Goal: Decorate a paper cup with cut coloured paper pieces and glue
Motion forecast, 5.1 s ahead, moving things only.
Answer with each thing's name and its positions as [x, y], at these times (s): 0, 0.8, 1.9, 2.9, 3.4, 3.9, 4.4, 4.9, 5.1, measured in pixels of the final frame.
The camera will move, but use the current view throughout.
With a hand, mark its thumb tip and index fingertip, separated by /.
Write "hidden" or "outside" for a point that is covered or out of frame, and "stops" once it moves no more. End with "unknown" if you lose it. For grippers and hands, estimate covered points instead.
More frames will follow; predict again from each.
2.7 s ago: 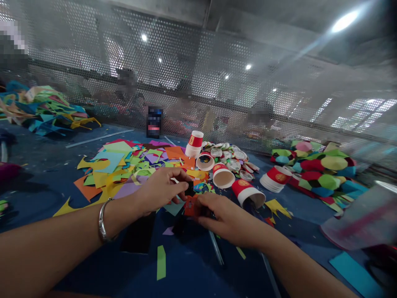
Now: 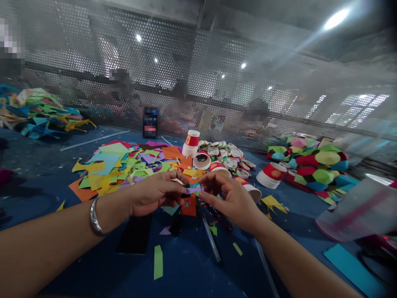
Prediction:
dark blue glue gun: hidden hidden hidden [255, 224] [266, 225] stops
left hand: [190, 191]/[187, 183] [191, 201]/[195, 197] [196, 200]/[192, 208] [193, 193]/[190, 192] [187, 192]/[182, 189] [170, 206]/[179, 192] [162, 188]/[162, 191] [171, 218]/[174, 203] [170, 240]/[171, 225]
right hand: [199, 193]/[199, 184] [200, 192]/[199, 193] [201, 186]/[204, 193] [214, 188]/[215, 190] [271, 230]/[269, 224] [274, 232]/[272, 223] [271, 232]/[267, 219] stops

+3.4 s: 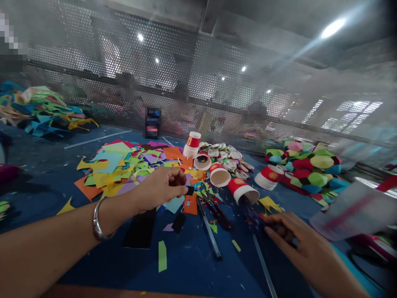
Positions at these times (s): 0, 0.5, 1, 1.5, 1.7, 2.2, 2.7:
small purple paper piece: [169, 228] [169, 228] [169, 228] [169, 228] [171, 225] [179, 221] [188, 193]
left hand: [190, 191]/[185, 188] [174, 204]/[182, 191] [166, 187]/[166, 190] [174, 215]/[177, 202] [174, 235]/[174, 222] [172, 221]/[174, 219] [186, 200]/[183, 198]

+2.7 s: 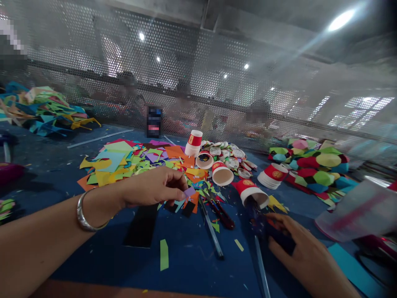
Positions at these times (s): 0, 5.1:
small purple paper piece: [189, 192] [201, 205]
left hand: [187, 199]/[184, 197] [204, 211]/[201, 209]

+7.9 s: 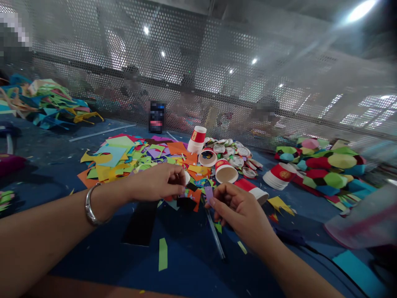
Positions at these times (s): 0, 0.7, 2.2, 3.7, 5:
small black paper piece: [187, 193] [196, 195] [198, 188] [198, 186] [203, 180]
small purple paper piece: hidden hidden [189, 181] [189, 178] [195, 173]
small purple paper piece: [209, 195] [205, 194] [201, 197] [202, 195] [206, 187]
left hand: [185, 193]/[183, 190] [198, 185]/[193, 179] [203, 195]/[198, 179] [204, 193]/[197, 173] [180, 172]/[176, 167]
right hand: [210, 199]/[214, 201] [209, 201]/[212, 205] [209, 207]/[205, 205] [207, 199]/[208, 200] [214, 195]/[215, 197]

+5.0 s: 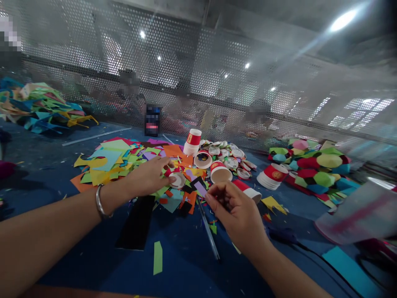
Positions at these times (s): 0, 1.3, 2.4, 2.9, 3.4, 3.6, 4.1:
white round paper cup base: [177, 180] [194, 186] [192, 191] [192, 191] [190, 192] [191, 192] [194, 188]
left hand: [176, 175]/[172, 170] [196, 182]/[185, 176] [200, 182]/[196, 181] [203, 186]/[202, 184] [199, 174]/[202, 185] [198, 177]/[202, 187] [198, 178]/[203, 181]

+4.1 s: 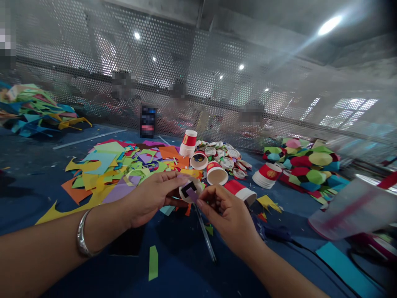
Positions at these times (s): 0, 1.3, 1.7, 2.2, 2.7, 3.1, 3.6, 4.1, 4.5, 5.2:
small purple paper piece: [181, 176] [181, 177] [180, 178] [181, 181] [180, 178] [181, 179] [182, 180] [182, 180] [190, 195] hidden
small purple paper piece: [193, 195] [194, 193] [193, 194] [192, 197] [193, 195] [194, 194] [196, 194] [195, 195] [196, 211] [200, 233]
white round paper cup base: [189, 190] [189, 191] [189, 191] [188, 193] [188, 192] [189, 193] [190, 193] [190, 193] [191, 211] [193, 218]
left hand: [193, 179]/[198, 183] [193, 186]/[194, 186] [193, 185]/[194, 185] [193, 188]/[194, 184] [194, 184]/[192, 182] [197, 184]/[193, 183] [196, 185]/[193, 184] [197, 185]/[194, 185] [198, 200]/[198, 183] [202, 218]/[206, 181]
right hand: [199, 201]/[199, 203] [199, 199]/[202, 198] [203, 197]/[205, 198] [205, 196]/[205, 198] [202, 198]/[204, 196] [200, 198]/[204, 197] [201, 200]/[202, 196] [201, 200]/[201, 195] [200, 197]/[204, 191] [199, 201]/[197, 202]

